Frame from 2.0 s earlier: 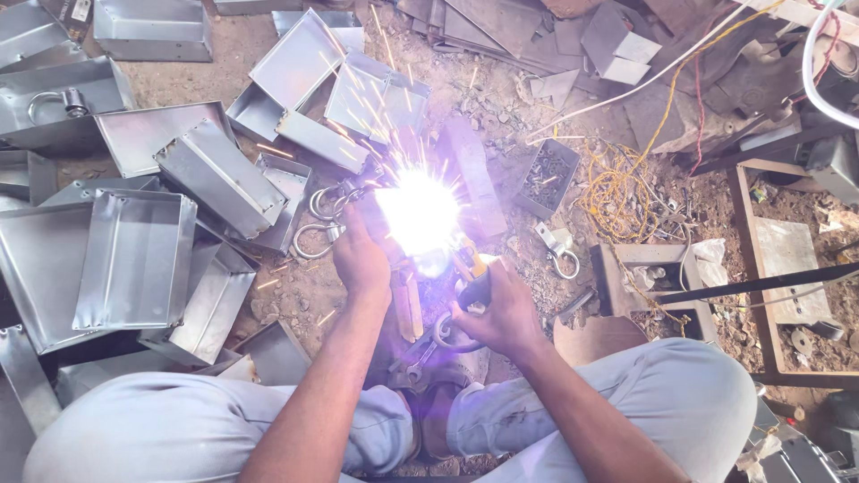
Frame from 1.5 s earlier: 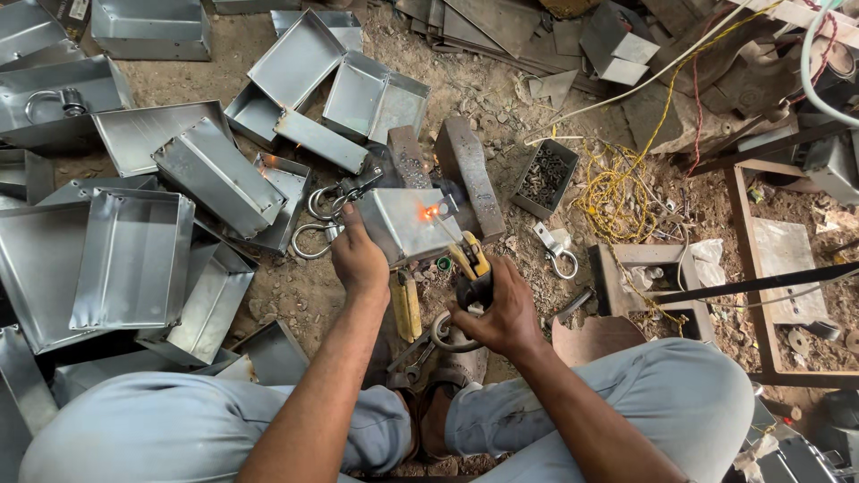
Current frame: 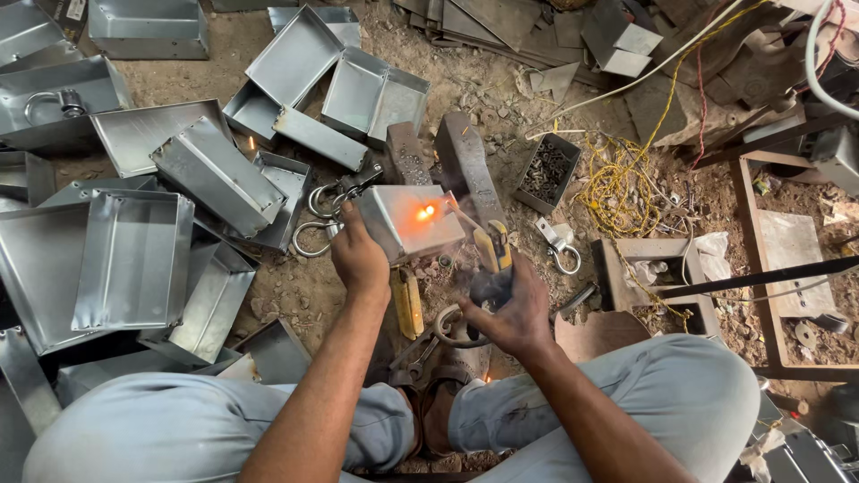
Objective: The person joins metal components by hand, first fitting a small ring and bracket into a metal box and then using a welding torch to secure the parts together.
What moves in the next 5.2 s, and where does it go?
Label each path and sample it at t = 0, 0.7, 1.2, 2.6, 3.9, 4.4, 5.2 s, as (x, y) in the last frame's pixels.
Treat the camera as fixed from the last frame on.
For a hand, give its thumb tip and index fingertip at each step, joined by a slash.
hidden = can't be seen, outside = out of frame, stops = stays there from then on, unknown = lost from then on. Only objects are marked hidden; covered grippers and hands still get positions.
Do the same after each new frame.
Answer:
galvanized metal box with welded tab: (408, 223) (377, 228) (367, 237) (365, 240) (363, 244) stops
yellow and black welding electrode holder: (491, 266) (499, 266) (431, 272) (423, 270) (428, 263) (420, 269) (420, 271)
left hand: (343, 207)/(378, 227) (310, 235)/(335, 238) (316, 247)/(335, 253) (317, 253)/(339, 255) (318, 259)/(335, 258) (318, 256)/(339, 256) (323, 256)/(340, 252)
right hand: (464, 304)/(500, 256) (492, 261)/(493, 255) (412, 281)/(423, 275) (400, 285)/(411, 275) (401, 293)/(420, 272) (398, 288)/(414, 271) (405, 294)/(400, 281)

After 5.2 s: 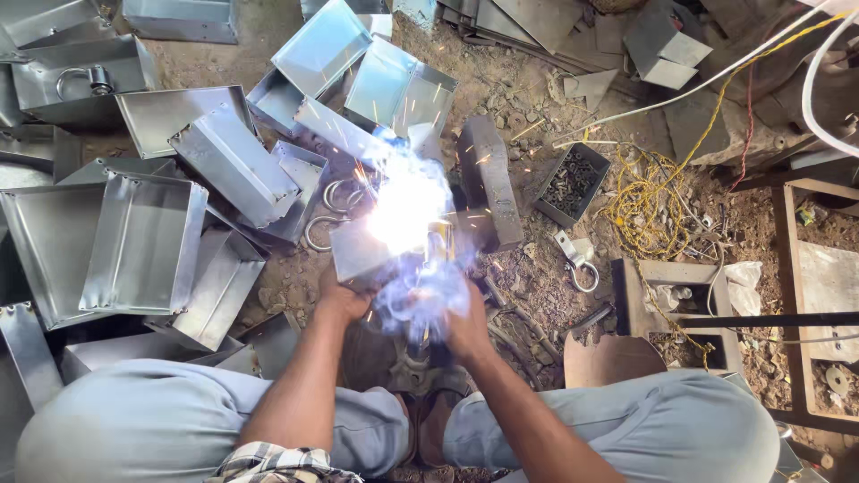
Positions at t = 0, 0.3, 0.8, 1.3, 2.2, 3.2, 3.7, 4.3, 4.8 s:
galvanized metal box with welded tab: (380, 241) (385, 237) (386, 237) (384, 236) (393, 236) (421, 230) (412, 228) stops
yellow and black welding electrode holder: (436, 275) (444, 274) (441, 273) (436, 274) (461, 265) (495, 276) (484, 271) stops
left hand: (342, 248)/(359, 245) (340, 249)/(360, 247) (342, 251)/(360, 252) (340, 253)/(362, 247) (346, 247)/(365, 247) (374, 248)/(398, 247) (361, 248)/(388, 248) (359, 249)/(386, 251) (367, 250)/(388, 246)
right hand: (419, 297)/(415, 283) (423, 291)/(433, 277) (419, 294)/(433, 277) (416, 293)/(428, 273) (437, 282)/(455, 269) (465, 292)/(488, 277) (449, 291)/(479, 276) (444, 289)/(473, 274) (442, 283)/(479, 287)

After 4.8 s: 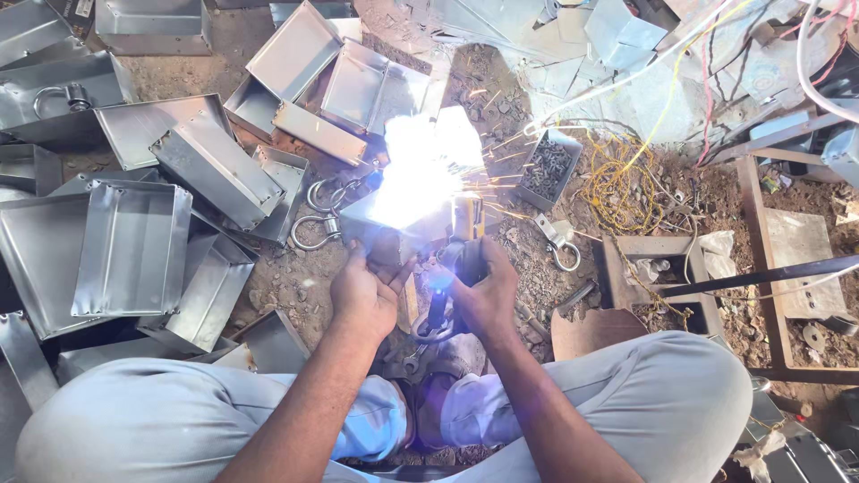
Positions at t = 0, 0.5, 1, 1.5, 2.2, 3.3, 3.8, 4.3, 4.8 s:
galvanized metal box with welded tab: (397, 219) (399, 216) (395, 219) (386, 204) (393, 206) stops
yellow and black welding electrode holder: (464, 251) (500, 237) (517, 253) (525, 238) (475, 259) (472, 259) (473, 260) (466, 261) (466, 262)
left hand: (356, 243)/(377, 239) (354, 243)/(376, 240) (338, 245)/(363, 239) (332, 195)/(369, 214) (335, 204)/(350, 232) (342, 208)/(359, 231) stops
right hand: (431, 266)/(467, 268) (479, 248)/(489, 236) (527, 243)/(516, 241) (504, 258)/(519, 245) (452, 289)/(490, 255) (448, 287)/(483, 258) (451, 288)/(483, 259) (444, 288)/(480, 252) (448, 291)/(474, 265)

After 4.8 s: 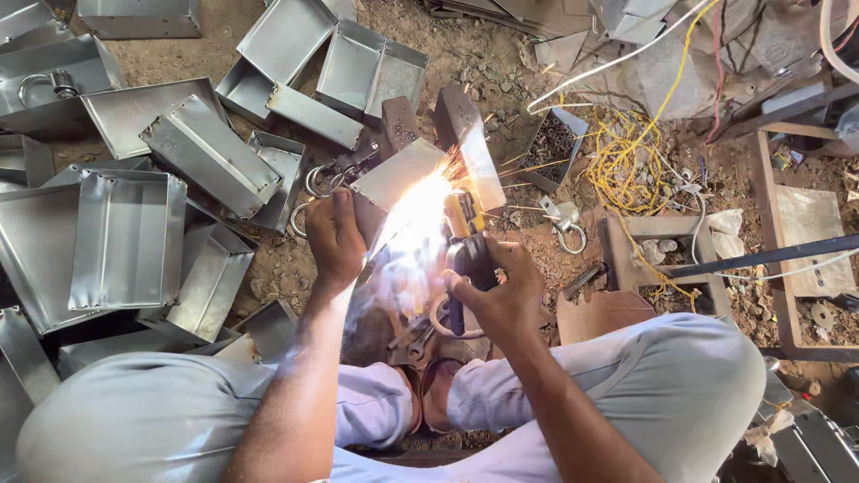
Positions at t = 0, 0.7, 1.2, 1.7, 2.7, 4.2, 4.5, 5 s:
galvanized metal box with welded tab: (396, 192) (398, 192) (392, 190) (435, 154) stops
yellow and black welding electrode holder: (468, 250) (504, 234) (518, 224) (528, 201) (490, 210) (503, 209) (501, 213) (495, 218)
left hand: (342, 194)/(358, 216) (343, 191)/(356, 212) (330, 181)/(363, 204) (363, 138)/(386, 148) (472, 270)/(460, 249) (474, 270)/(465, 244) (471, 275)/(461, 241) (470, 281)/(460, 256)
right hand: (450, 279)/(476, 252) (480, 256)/(501, 238) (494, 243)/(506, 234) (502, 213)/(520, 208) (458, 230)/(506, 196) (474, 226)/(505, 203) (476, 228)/(497, 219) (476, 241)/(492, 222)

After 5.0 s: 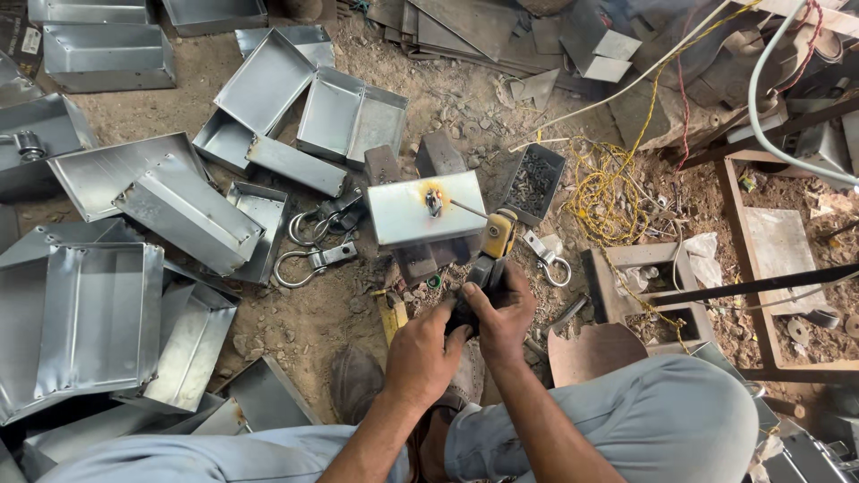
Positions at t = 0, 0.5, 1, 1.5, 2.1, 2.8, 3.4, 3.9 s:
yellow and black welding electrode holder: (487, 264) (484, 264) (522, 281) (531, 291) (520, 279) (522, 281) (539, 282) (544, 291)
left hand: (466, 331)/(455, 304) (470, 331)/(466, 310) (507, 361)/(484, 345) (345, 426)/(331, 348) (342, 448)/(327, 383) (335, 449)/(318, 389) (328, 443)/(313, 378) (310, 441)/(287, 387)
right hand: (470, 289)/(484, 267) (461, 309)/(485, 268) (513, 301)/(513, 289) (520, 293)/(523, 299) (500, 293)/(530, 296) (506, 298)/(528, 302) (531, 274)/(528, 278) (550, 275)/(548, 282)

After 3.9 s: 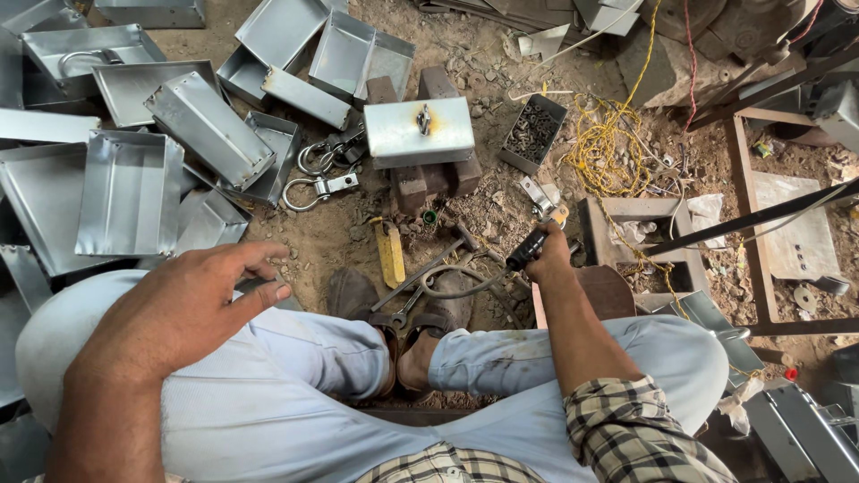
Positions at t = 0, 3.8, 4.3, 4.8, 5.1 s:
yellow and black welding electrode holder: (536, 240) (541, 228) (541, 222) (630, 154) (672, 161)
right hand: (542, 225)/(540, 233) (554, 205)/(547, 211) (556, 205)/(548, 207) (615, 175)/(605, 172) (693, 155)/(664, 169)

